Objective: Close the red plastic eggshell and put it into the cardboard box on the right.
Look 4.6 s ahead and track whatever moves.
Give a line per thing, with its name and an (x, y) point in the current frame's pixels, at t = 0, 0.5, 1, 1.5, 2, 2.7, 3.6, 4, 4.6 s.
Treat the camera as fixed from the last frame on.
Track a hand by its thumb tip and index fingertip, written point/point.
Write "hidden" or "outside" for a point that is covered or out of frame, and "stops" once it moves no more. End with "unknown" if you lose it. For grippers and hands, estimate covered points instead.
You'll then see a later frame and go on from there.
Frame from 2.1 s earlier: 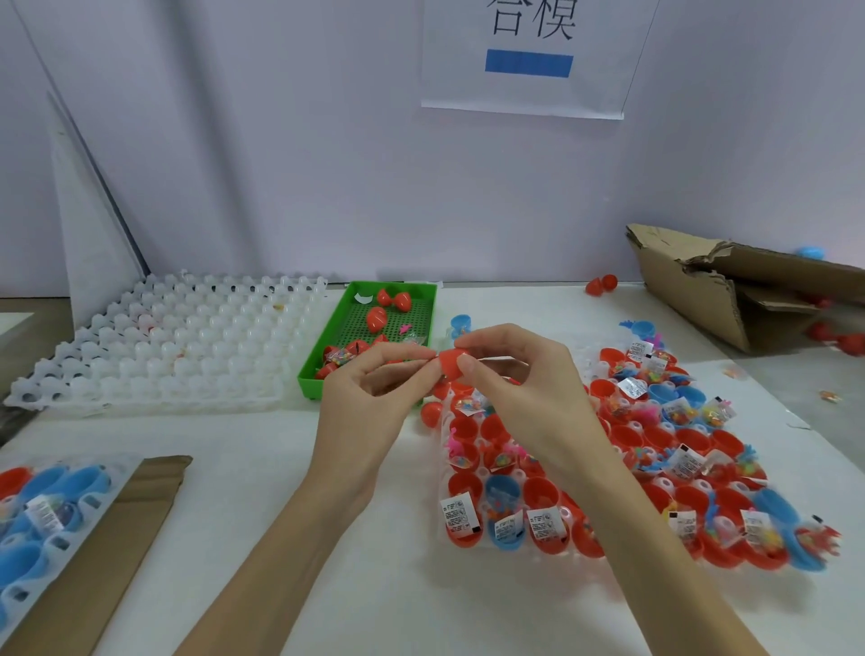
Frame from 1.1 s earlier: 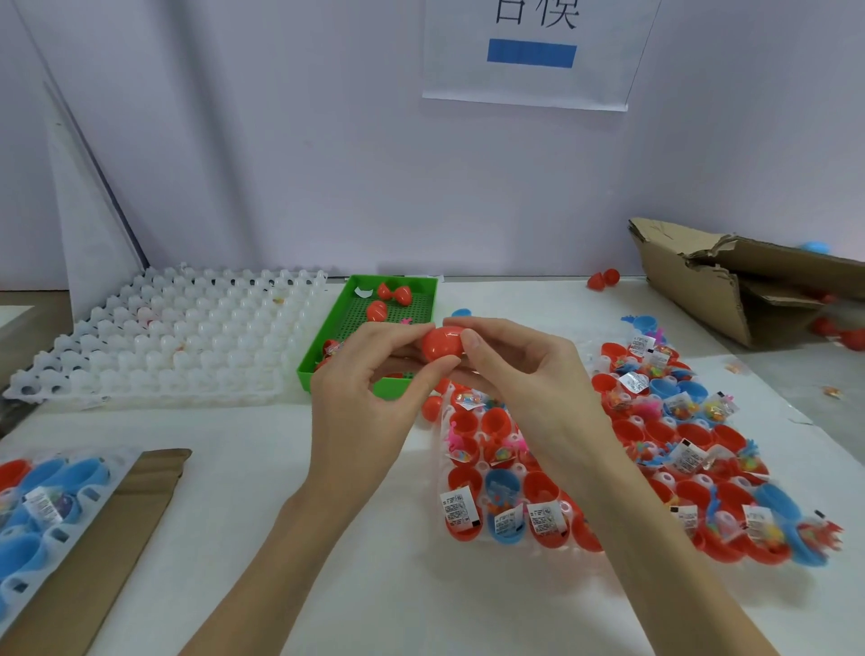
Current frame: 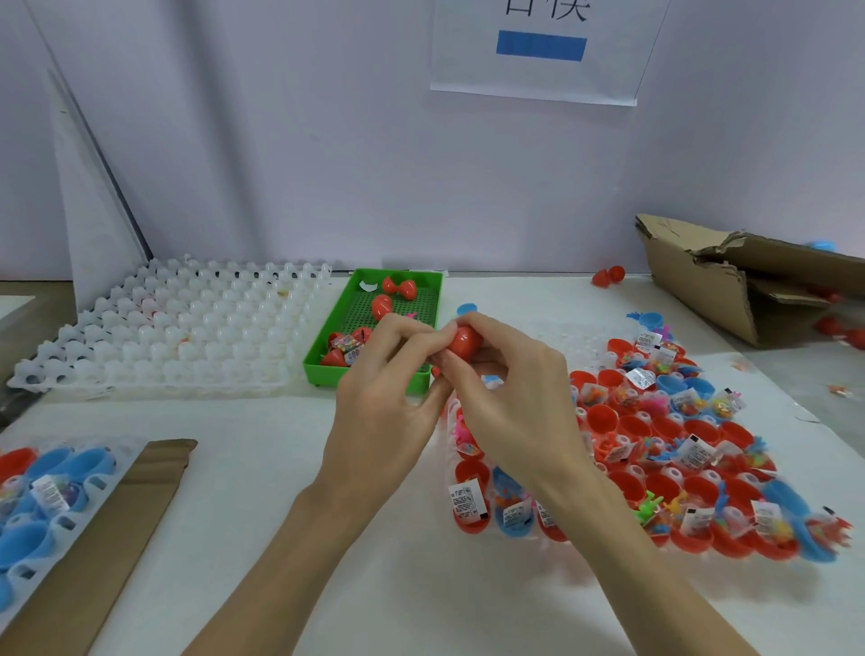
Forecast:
red plastic eggshell: (461, 344) (460, 340) (457, 350) (461, 337) (454, 346) (634, 213) hidden hidden hidden
red plastic eggshell: (624, 352) (624, 352) (624, 352) (624, 352) (624, 352) (624, 352) (624, 352) (632, 351) (591, 332)
left hand: (452, 361)/(446, 324) (449, 363)/(439, 326) (453, 369)/(445, 339) (459, 360)/(460, 300) (451, 358)/(453, 312) (437, 326)/(417, 275) (437, 336)/(451, 354) (446, 347)/(451, 365) (459, 366)/(461, 366)
right hand: (440, 350)/(438, 337) (435, 347)/(438, 320) (442, 361)/(432, 341) (454, 340)/(428, 319) (442, 347)/(425, 333) (668, 189)/(586, 209) (682, 302)/(663, 295) (615, 336)/(604, 335) (593, 312)/(593, 312)

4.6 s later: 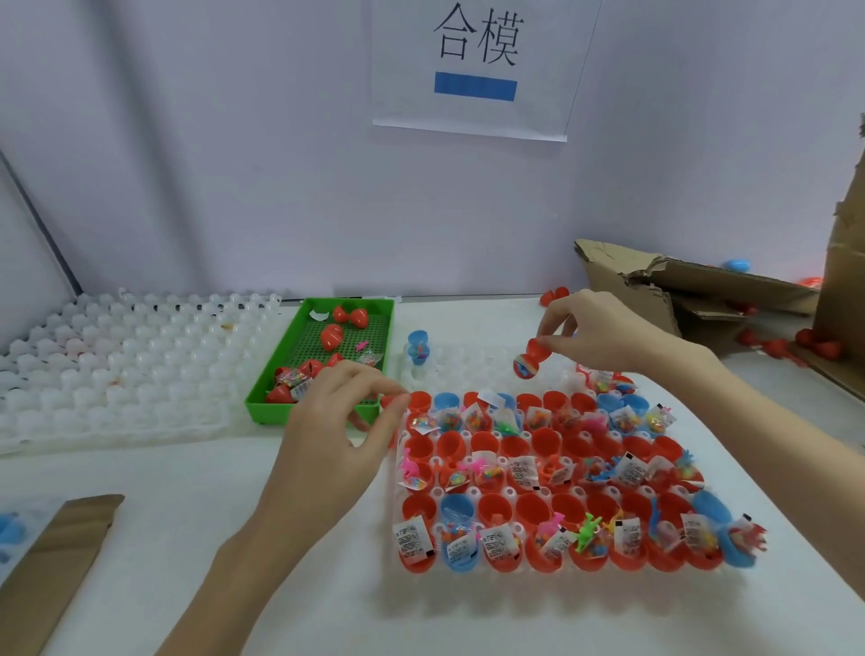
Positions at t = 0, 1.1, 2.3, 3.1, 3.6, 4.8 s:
red plastic eggshell: (531, 357) (392, 389) (384, 394) (379, 388) (381, 390) (371, 387)
left hand: (402, 400)/(404, 400) (395, 397)/(405, 363) (387, 390)/(384, 373) (385, 384)/(380, 369) (394, 405)/(386, 363) (399, 399)/(393, 367)
right hand: (535, 336)/(536, 335) (413, 377)/(408, 361) (401, 381)/(400, 367) (410, 374)/(405, 365) (411, 374)/(408, 371) (391, 378)/(350, 378)

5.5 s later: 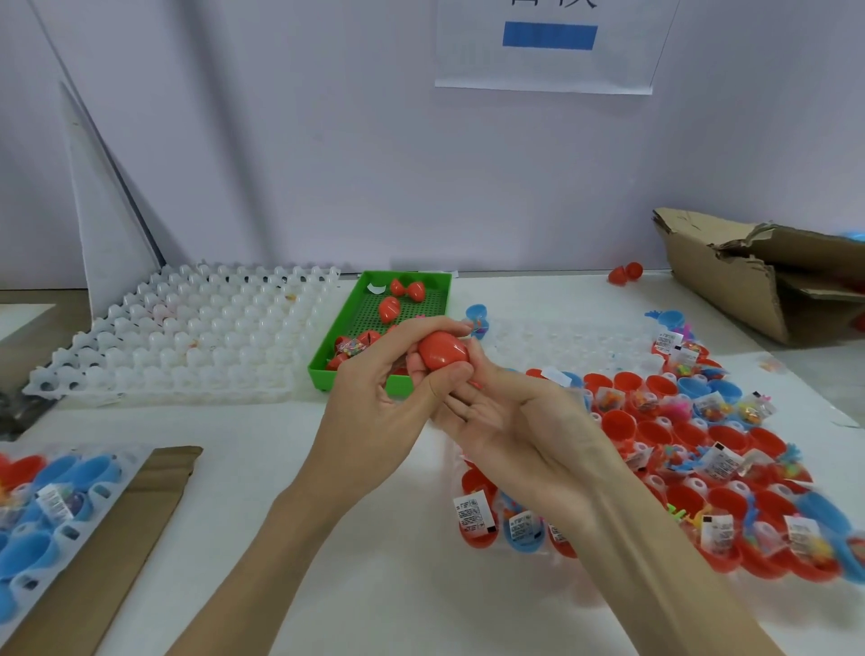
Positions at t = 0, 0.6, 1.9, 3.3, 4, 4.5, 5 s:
red plastic eggshell: (674, 350) (674, 350) (674, 350) (680, 355) (560, 335) (434, 360) (459, 355)
left hand: (460, 366)/(465, 328) (460, 358)/(450, 339) (432, 348)/(446, 303) (441, 369)/(432, 376) (488, 388)/(480, 350) (456, 376)/(439, 339) (466, 372)/(435, 337)
right hand: (451, 353)/(423, 350) (453, 345)/(408, 360) (459, 359)/(436, 339) (665, 339)/(658, 337) (562, 310)/(562, 315) (495, 288)/(478, 288) (490, 339)/(469, 366)

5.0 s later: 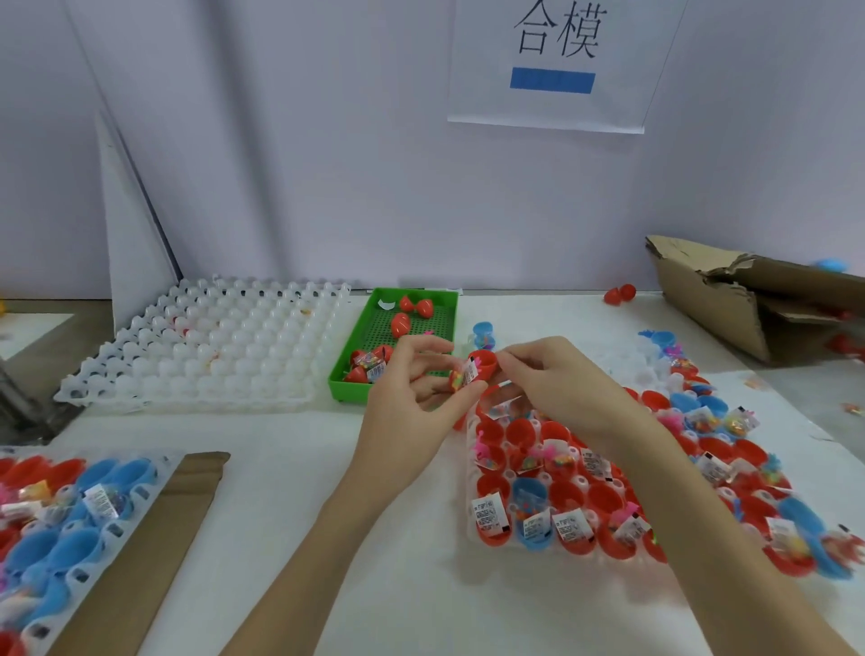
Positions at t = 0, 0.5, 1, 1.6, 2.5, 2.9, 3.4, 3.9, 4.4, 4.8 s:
red plastic eggshell: (476, 369) (471, 353) (460, 361) (467, 351) (446, 348) (460, 348) (457, 355) (460, 359) stops
left hand: (480, 385)/(452, 353) (463, 375)/(452, 369) (450, 367)/(457, 355) (459, 366)/(455, 327) (434, 332)/(460, 319) (447, 332)/(477, 318) (477, 375)/(485, 327) (485, 376)/(479, 338) (484, 375)/(478, 335) (476, 371)/(476, 335)
right hand: (501, 356)/(481, 380) (501, 345)/(479, 330) (470, 362)/(473, 338) (475, 355)/(474, 333) (469, 355)/(446, 348) (474, 348)/(446, 343) (467, 342)/(427, 353) (472, 341)/(424, 362) (476, 343)/(434, 368) (480, 340)/(438, 357)

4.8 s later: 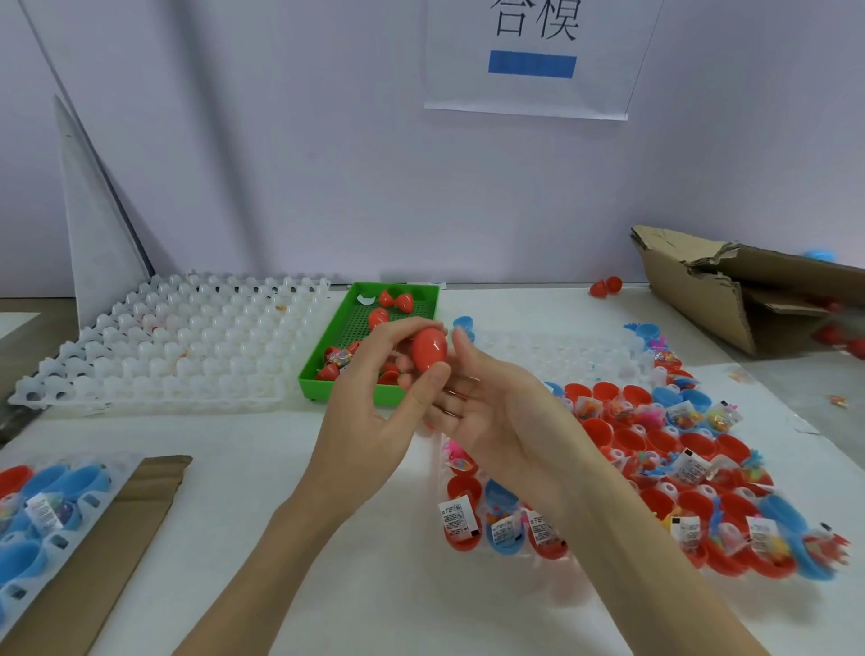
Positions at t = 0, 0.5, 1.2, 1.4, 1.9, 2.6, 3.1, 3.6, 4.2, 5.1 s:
red plastic eggshell: (430, 350) (460, 349) hidden hidden hidden hidden hidden hidden hidden hidden
red plastic eggshell: (462, 396) (462, 396) (462, 396) (462, 396) (464, 391) (431, 358) (422, 365) (443, 370) (442, 365) (437, 365)
left hand: (443, 367)/(443, 329) (451, 379)/(436, 306) (393, 353)/(410, 360) (403, 366)/(418, 374) (409, 372)/(417, 378) (430, 370)/(430, 358) (419, 364)/(419, 365) (403, 379)/(426, 348) (411, 349)/(407, 336) (416, 368)/(428, 356)
right hand: (445, 334)/(402, 353) (466, 334)/(441, 346) (573, 326)/(554, 338) (562, 319)/(546, 332) (465, 375)/(463, 377) (446, 332)/(454, 348) (442, 345)/(447, 341) (466, 350)/(457, 343) (471, 344)/(458, 338) (463, 352)/(451, 345)

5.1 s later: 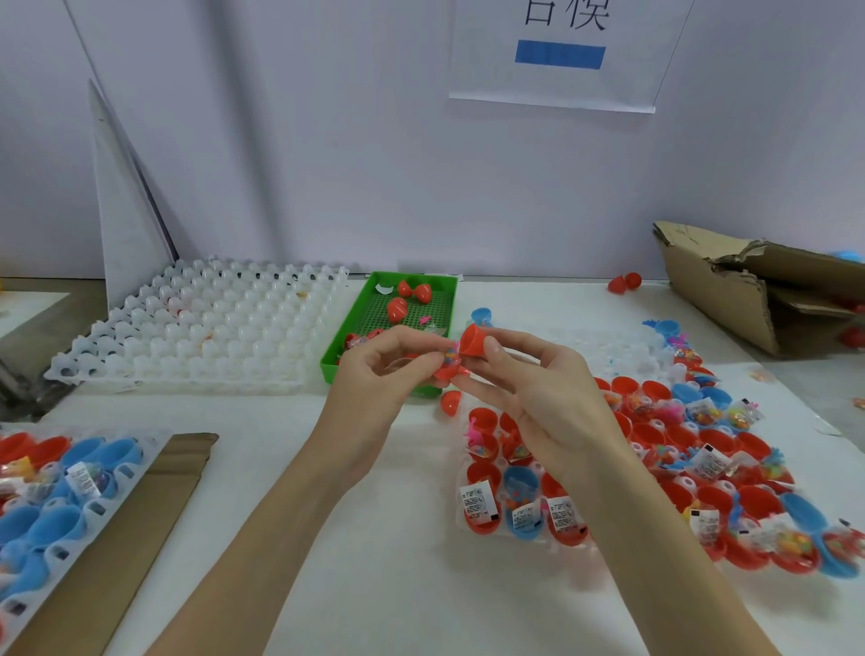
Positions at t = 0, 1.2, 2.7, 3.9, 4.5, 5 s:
red plastic eggshell: (462, 352) (443, 362) (436, 347) (446, 338) (445, 344) (462, 348)
left hand: (439, 355)/(450, 344) (441, 360)/(437, 350) (436, 348)/(436, 330) (447, 354)/(447, 314) (450, 360)/(443, 317) (453, 368)/(454, 320)
right hand: (486, 341)/(473, 334) (449, 351)/(439, 333) (452, 344)/(444, 326) (462, 330)/(455, 312) (461, 341)/(450, 314) (444, 352)/(441, 355)

